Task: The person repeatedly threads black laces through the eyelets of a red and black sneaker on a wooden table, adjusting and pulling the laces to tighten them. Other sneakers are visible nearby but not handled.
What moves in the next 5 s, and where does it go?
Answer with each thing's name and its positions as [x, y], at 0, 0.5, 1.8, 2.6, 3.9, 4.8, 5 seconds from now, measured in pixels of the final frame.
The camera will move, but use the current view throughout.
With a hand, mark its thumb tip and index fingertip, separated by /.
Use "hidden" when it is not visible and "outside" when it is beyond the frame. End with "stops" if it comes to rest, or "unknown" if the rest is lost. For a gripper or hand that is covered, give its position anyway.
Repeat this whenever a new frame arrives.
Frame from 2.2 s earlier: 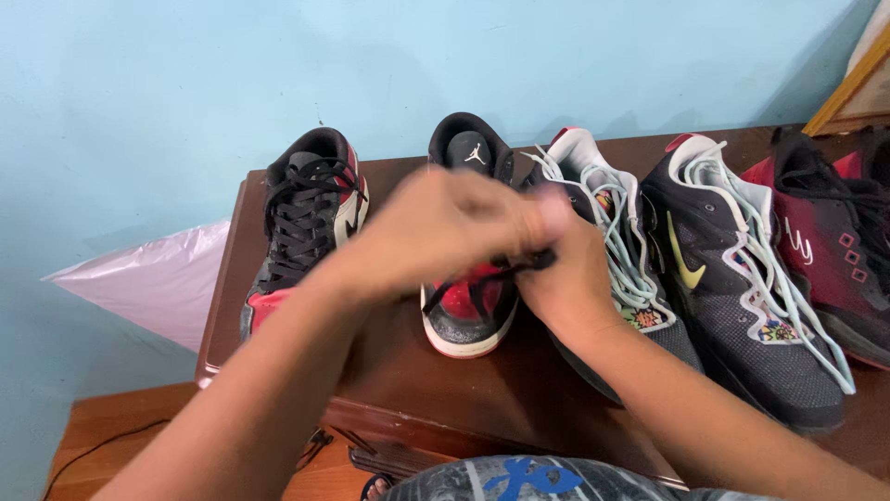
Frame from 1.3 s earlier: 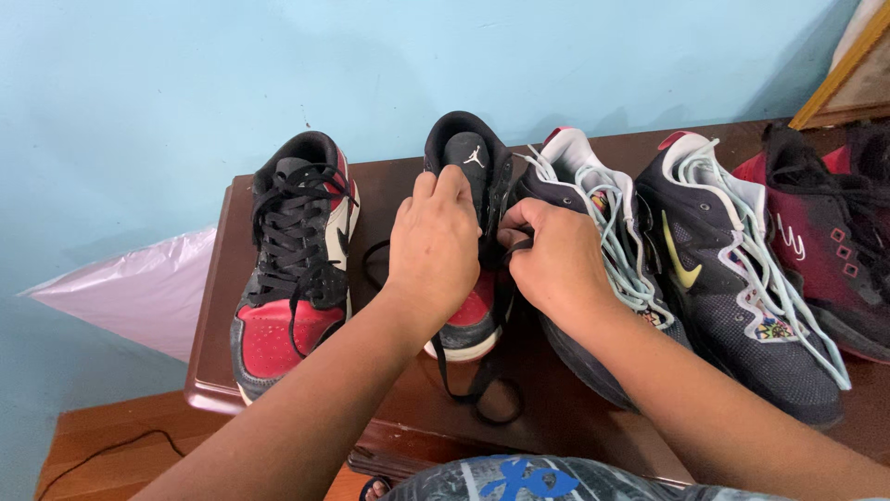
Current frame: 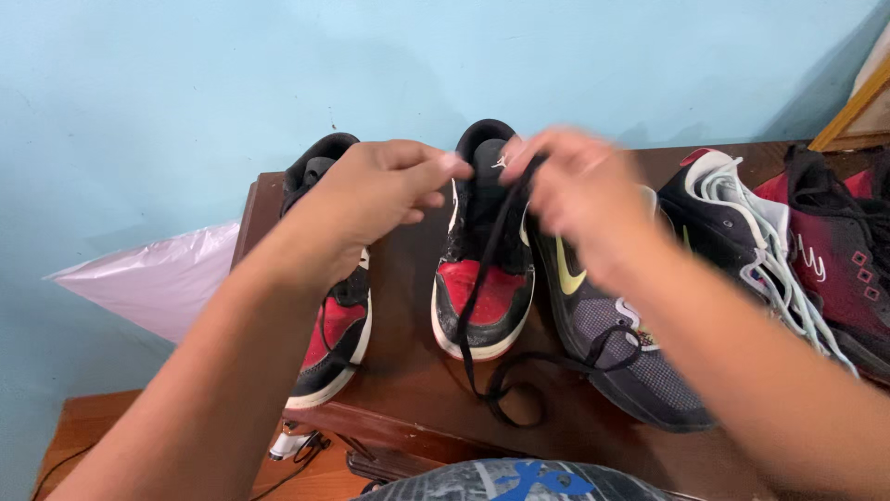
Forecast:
black shoelace: [476, 285] [486, 223] [453, 330] [459, 329] [452, 324] [474, 283] [475, 283]
left hand: [453, 176]/[460, 185] [443, 234]/[450, 220] [468, 294]/[461, 201] [466, 286]/[473, 201] [468, 290]/[465, 193] [449, 241]/[428, 237] [437, 234]/[427, 236]

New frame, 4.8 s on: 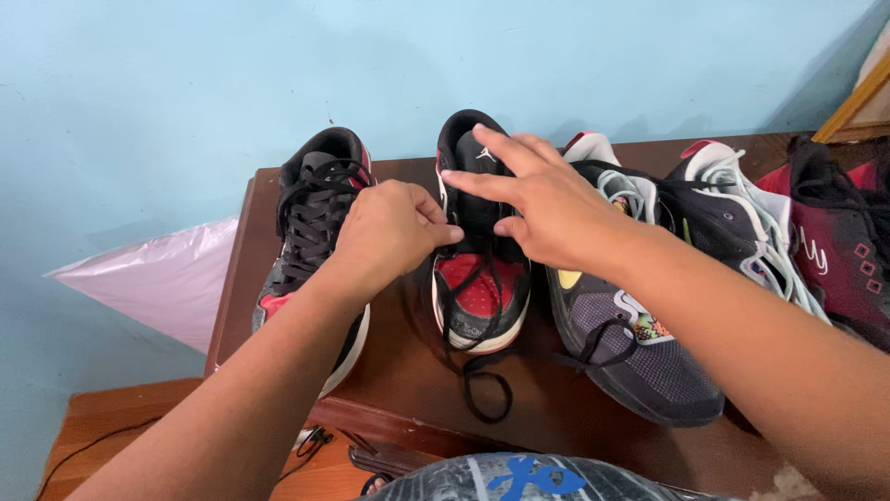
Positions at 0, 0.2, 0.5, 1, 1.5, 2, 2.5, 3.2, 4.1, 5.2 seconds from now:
black shoelace: [480, 278] [481, 278] [471, 274] [456, 283] [458, 279] [450, 288] [437, 300] [450, 286] [433, 298] [455, 298]
left hand: [455, 235]/[434, 231] [442, 228]/[432, 230] [411, 222]/[410, 226] [440, 229]/[408, 224] [422, 232]/[414, 226] [421, 238]/[398, 222] [431, 248]/[428, 229] [385, 175]/[414, 176] [424, 228]/[416, 237] [433, 270]/[436, 266]
right hand: [498, 231]/[448, 184] [502, 228]/[450, 191] [500, 244]/[446, 197] [512, 243]/[449, 200] [505, 240]/[448, 196] [504, 227]/[451, 157] [449, 315]/[510, 215] [460, 312]/[502, 210] [443, 292]/[457, 188] [493, 234]/[491, 232]

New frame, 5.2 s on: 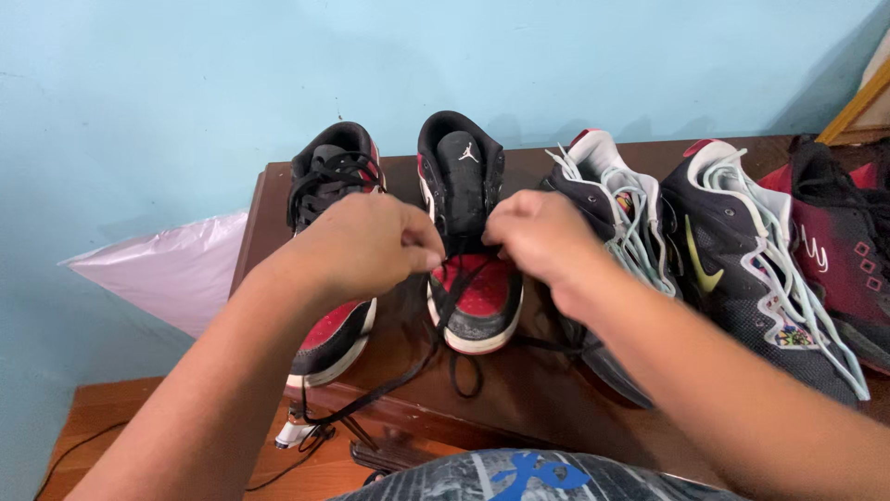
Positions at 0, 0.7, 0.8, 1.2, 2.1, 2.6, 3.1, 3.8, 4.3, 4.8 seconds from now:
red and black sneaker: [467, 239] [487, 238] [484, 238] [484, 238] [471, 245] stops
black shoelace: [452, 292] [442, 293] [429, 308] [492, 308] [492, 252] [498, 259] [483, 256] [441, 261] [434, 269] [459, 253]
left hand: [430, 264]/[433, 261] [422, 128]/[414, 157] [382, 105]/[362, 123] [451, 213]/[450, 202] [468, 251]/[462, 249] [469, 258]/[468, 262] [463, 279]/[468, 250] [433, 241]/[423, 238] [434, 181]/[438, 124] [450, 291]/[454, 215]
right hand: [489, 229]/[487, 228] [503, 204]/[530, 204] [485, 266]/[525, 267] [523, 196]/[521, 209] [515, 242]/[498, 207] [504, 274]/[466, 205] [498, 282]/[470, 203] [459, 267]/[462, 249] [464, 251]/[470, 245] [473, 260]/[475, 261]

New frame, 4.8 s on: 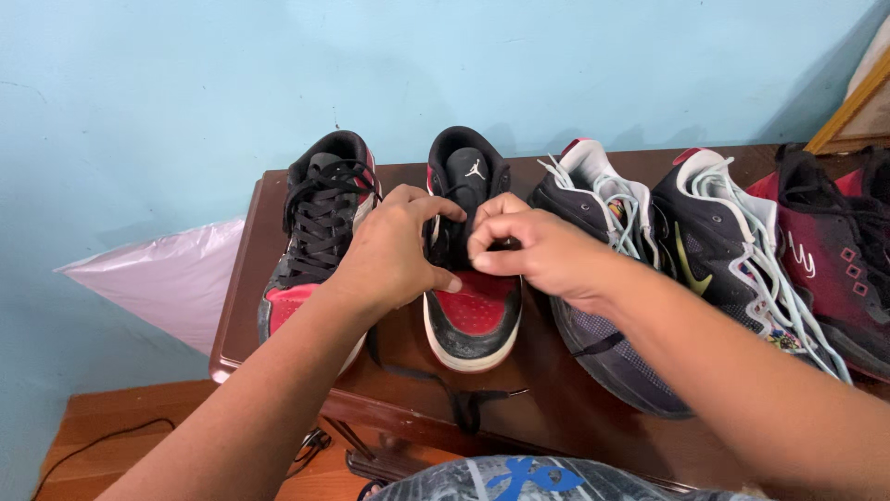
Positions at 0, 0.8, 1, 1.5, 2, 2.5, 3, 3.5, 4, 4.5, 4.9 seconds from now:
black shoelace: [463, 257] [452, 252] [455, 252] [449, 252] [484, 261] [446, 255] [516, 247] [491, 302] [523, 254] [526, 260] [524, 345]
left hand: [454, 295]/[458, 220] [457, 277]/[452, 208] [463, 289]/[454, 210] [469, 280]/[456, 215] [472, 289]/[450, 217] [478, 284]/[454, 210] [480, 286]/[452, 213] [476, 280]/[450, 204] [488, 290]/[445, 189] [488, 292]/[453, 196] [478, 282]/[451, 195]
right hand: [477, 265]/[480, 266] [448, 257]/[460, 249] [476, 260]/[481, 254] [459, 259]/[472, 260] [504, 256]/[507, 274] [450, 262]/[467, 256] [567, 244]/[574, 250] [462, 262]/[482, 264] [519, 216]/[528, 223] [544, 229]/[568, 226] [465, 268]/[481, 268]

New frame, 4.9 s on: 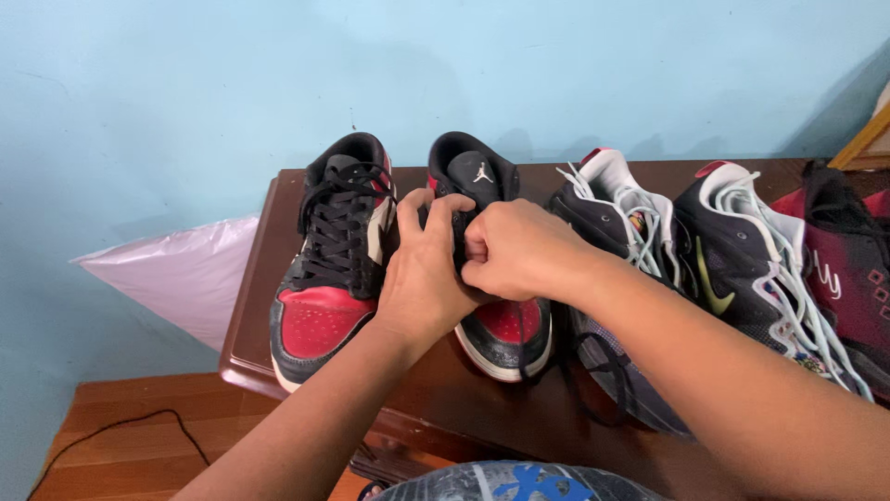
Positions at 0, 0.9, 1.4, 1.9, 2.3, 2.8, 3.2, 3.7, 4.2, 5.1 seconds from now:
black shoelace: [535, 355] [466, 294] [456, 270] [510, 263] [511, 255] [498, 244] [469, 188] [504, 249] [504, 262] [510, 266]
left hand: [490, 290]/[466, 202] [431, 259]/[439, 224] [440, 263]/[435, 266] [466, 220]/[453, 263] [506, 272]/[511, 243] [480, 154]/[479, 165] [439, 16]/[438, 27] [481, 214]/[478, 191] [478, 274]/[479, 267] [500, 260]/[480, 242]
right hand: [478, 275]/[494, 275] [483, 234]/[490, 238] [460, 247]/[476, 246] [541, 194]/[533, 189] [530, 271]/[538, 262] [531, 302]/[537, 273] [512, 275]/[519, 249] [500, 183]/[498, 184] [497, 238]/[494, 207] [494, 294]/[501, 226]

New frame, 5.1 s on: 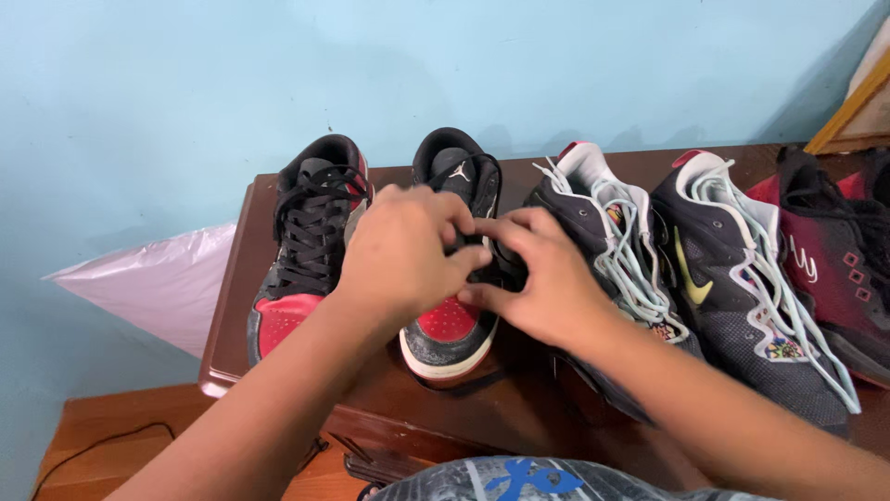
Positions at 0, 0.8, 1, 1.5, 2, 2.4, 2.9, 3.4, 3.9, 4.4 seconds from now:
black shoelace: [487, 264] [482, 265] [487, 266] [476, 264] [478, 264] [449, 261] [479, 260] [428, 260] [434, 273] [484, 263]
left hand: [476, 259]/[456, 241] [467, 249]/[443, 245] [479, 268]/[465, 259] [474, 229]/[460, 238] [462, 260]/[455, 259] [443, 191]/[442, 201] [471, 262]/[458, 252] [418, 134]/[427, 157] [422, 233]/[416, 233] [469, 265]/[452, 261]
right hand: [472, 293]/[475, 225] [465, 302]/[475, 202] [463, 306]/[473, 188] [464, 311]/[468, 194] [461, 310]/[467, 189] [463, 307]/[478, 198] [462, 310]/[471, 195] stops

